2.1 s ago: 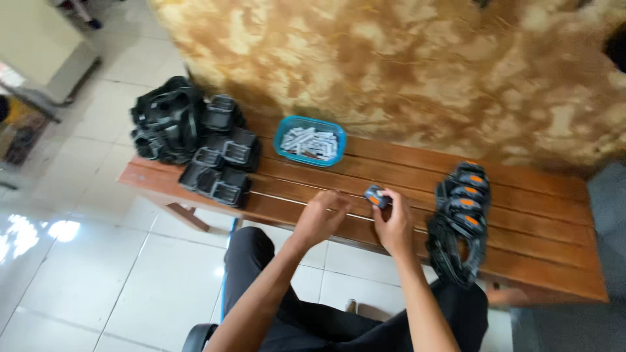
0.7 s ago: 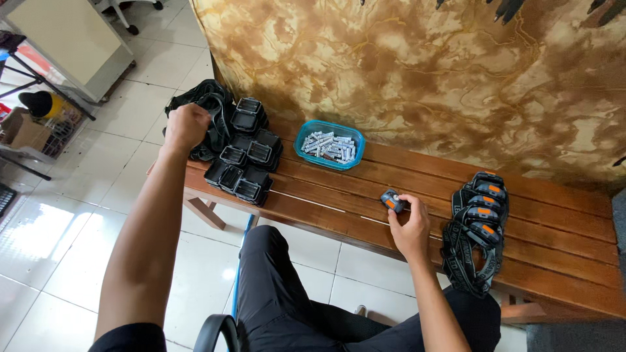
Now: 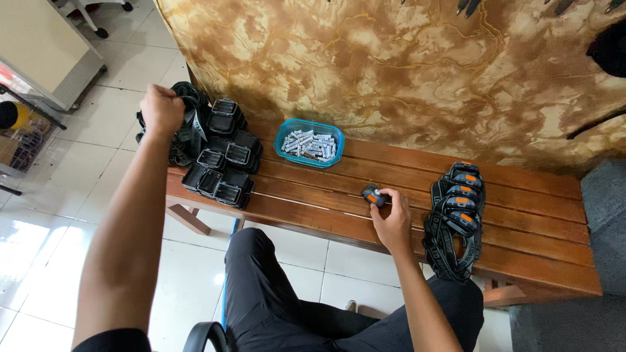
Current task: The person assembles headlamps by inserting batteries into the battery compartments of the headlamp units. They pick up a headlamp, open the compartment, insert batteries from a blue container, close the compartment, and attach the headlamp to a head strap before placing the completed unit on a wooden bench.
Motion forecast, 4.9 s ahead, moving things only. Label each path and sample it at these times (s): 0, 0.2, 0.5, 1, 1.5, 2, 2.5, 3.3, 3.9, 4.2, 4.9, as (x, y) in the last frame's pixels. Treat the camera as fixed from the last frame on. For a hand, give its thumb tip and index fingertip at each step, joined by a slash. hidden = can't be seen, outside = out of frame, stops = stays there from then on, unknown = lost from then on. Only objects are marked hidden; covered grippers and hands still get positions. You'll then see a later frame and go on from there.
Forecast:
gray headlamp unit with orange button: (374, 196) (374, 196) (374, 197) (376, 197) (389, 193) (375, 210) hidden hidden (332, 212) (331, 207) (331, 197)
black head strap with gray lettering: (174, 112) (165, 95) (169, 48) (333, 179) (358, 195) (341, 198) (331, 194) (348, 195) (376, 204) (370, 210) (396, 198)
left hand: (174, 101)/(171, 98) (160, 66)/(159, 56) (153, 14)/(149, 10) (326, 157)/(333, 144) (345, 218)/(345, 201) (376, 214)/(376, 199) (320, 186)/(324, 183) (352, 209)/(357, 192) (345, 206)/(341, 204) (350, 207)/(349, 206) (332, 186)/(330, 182)
right hand: (373, 208)/(381, 194) (374, 207)/(381, 192) (375, 207)/(381, 193) (373, 204)/(384, 191) (391, 196)/(396, 189) (386, 199)/(379, 201) (351, 213)/(353, 197) (372, 198)/(368, 199) (410, 190)/(414, 192) (354, 211)/(355, 191) (404, 194)/(406, 192)

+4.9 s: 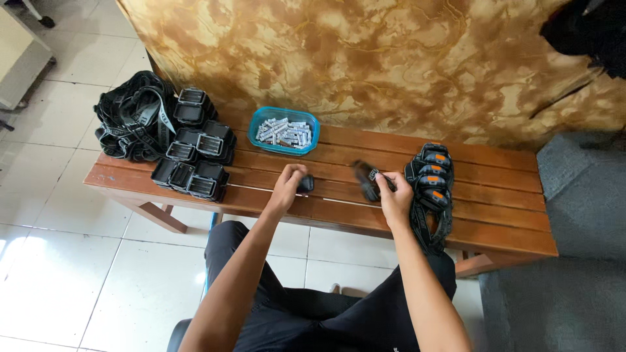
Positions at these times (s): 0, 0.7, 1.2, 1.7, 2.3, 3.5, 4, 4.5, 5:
gray headlamp unit with orange button: (305, 184) (327, 183) hidden hidden (328, 178) stops
black head strap with gray lettering: (369, 181) (370, 181) (361, 195) (360, 195) (375, 210) (358, 210) (366, 188) (345, 215) (344, 200)
left hand: (306, 173)/(304, 169) (331, 182)/(329, 168) (353, 199)/(350, 180) (343, 208)/(339, 183) (379, 222)/(382, 196) (349, 190)/(348, 182) (333, 190)/(331, 185) (346, 201)/(357, 187) (319, 196)/(318, 178)
right hand: (376, 176)/(378, 175) (376, 178)/(377, 178) (362, 182)/(356, 181) (374, 194)/(373, 186) (395, 197)/(391, 201) (357, 222)/(353, 212) (405, 188)/(402, 173) (346, 215)/(346, 186) (373, 206)/(370, 201)

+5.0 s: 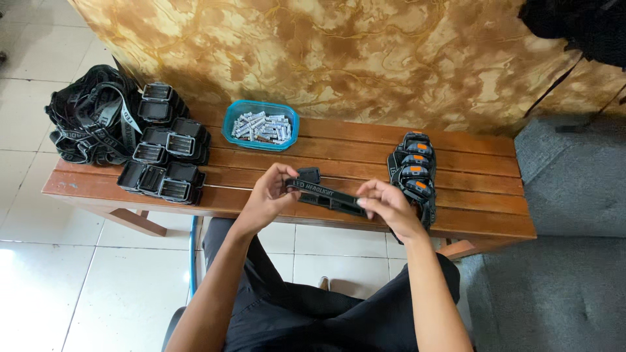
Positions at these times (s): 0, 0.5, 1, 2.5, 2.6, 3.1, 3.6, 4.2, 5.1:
gray headlamp unit with orange button: (308, 175) (308, 175) (308, 175) (319, 181) (326, 186) stops
black head strap with gray lettering: (328, 197) (318, 190) (322, 205) (337, 208) (339, 211) (341, 220) (342, 222) (347, 227) (338, 224)
left hand: (302, 193)/(300, 175) (320, 183)/(317, 184) (303, 192)/(307, 201) (321, 182)/(326, 167) (318, 180)/(330, 168) (335, 190)/(340, 180) (334, 191)/(338, 177) (338, 197)/(339, 175) (328, 182)/(332, 183)
right hand: (358, 201)/(355, 195) (334, 206)/(333, 187) (342, 195)/(341, 186) (326, 193)/(323, 183) (332, 187)/(332, 181) (341, 193)/(338, 189) (346, 191)/(345, 192) (353, 198)/(350, 205) (351, 188)/(350, 191)

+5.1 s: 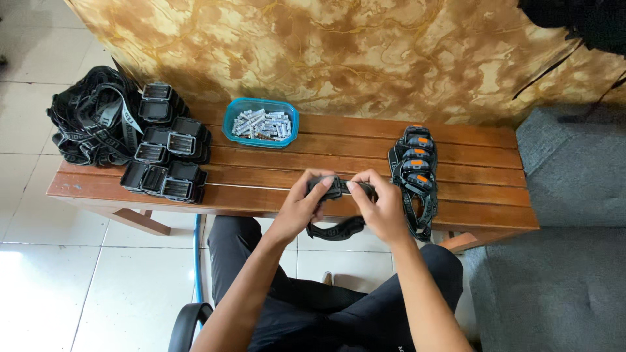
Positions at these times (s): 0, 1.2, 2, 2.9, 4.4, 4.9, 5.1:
gray headlamp unit with orange button: (327, 188) (336, 191) (340, 192) (340, 206) (357, 200) (379, 165) (386, 146)
black head strap with gray lettering: (339, 221) (325, 218) (318, 232) (320, 241) (332, 236) (345, 204) (363, 191)
left hand: (328, 180)/(332, 180) (317, 188)/(313, 185) (318, 190)/(319, 193) (321, 209)/(319, 209) (329, 210)/(325, 207) (330, 220)/(325, 213) (357, 204)/(350, 206)
right hand: (351, 185)/(351, 188) (341, 187)/(335, 173) (330, 198)/(329, 177) (335, 193)/(326, 195) (347, 205)/(346, 184) (372, 174)/(371, 153) (383, 153)/(377, 136)

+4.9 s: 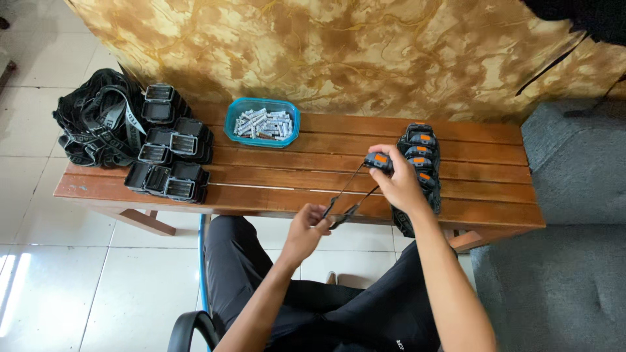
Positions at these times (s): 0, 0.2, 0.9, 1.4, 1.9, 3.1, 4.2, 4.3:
gray headlamp unit with orange button: (379, 161) (386, 142) (388, 133) stops
black head strap with gray lettering: (346, 201) (364, 188) (378, 168) stops
black headlamp unit with open battery compartment: (185, 140) (185, 140) (185, 140) (185, 140) (181, 139) (334, 176) (328, 176) (328, 176)
left hand: (331, 218)/(326, 211) (357, 202)/(351, 204) (360, 194)/(355, 194) (183, 178)/(184, 178) (193, 144)/(157, 132) (330, 179)/(329, 179) (274, 151)/(275, 149) (259, 132)/(259, 124)
right hand: (372, 170)/(371, 150) (383, 150)/(377, 132) (389, 141)/(386, 118) (330, 180)/(329, 169) (332, 179)/(330, 177) (338, 170)/(340, 184) stops

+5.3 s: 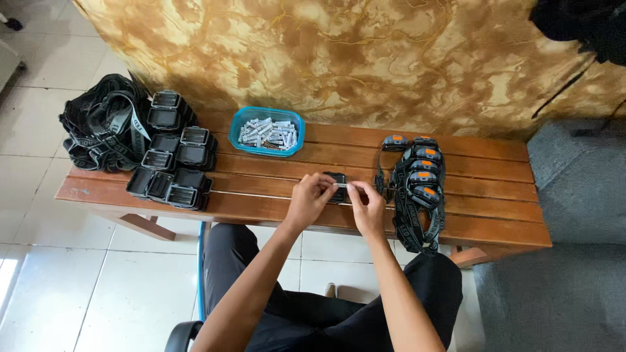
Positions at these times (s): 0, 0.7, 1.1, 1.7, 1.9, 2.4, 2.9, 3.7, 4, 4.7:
black headlamp unit with open battery compartment: (335, 189) (336, 189) (328, 186) (315, 177) (324, 182) (322, 185) (321, 188) (329, 182) stops
small white battery: (340, 185) (367, 184) (356, 187) (337, 186) (340, 183) (329, 180) (325, 183) stops
left hand: (334, 188)/(334, 182) (340, 205)/(323, 189) (323, 192)/(320, 180) (309, 176)/(309, 167) (319, 183)/(322, 169) (320, 182)/(322, 166) (315, 177)/(324, 172) (319, 182)/(324, 171) (320, 182)/(325, 173) (314, 186)/(322, 173)
right hand: (349, 185)/(347, 184) (366, 182)/(366, 175) (354, 189)/(353, 184) (340, 176)/(345, 175) (346, 176)/(348, 171) (330, 182)/(330, 173) (327, 184)/(324, 177) (327, 184)/(325, 172) (328, 183)/(324, 175) (327, 185)/(323, 177)

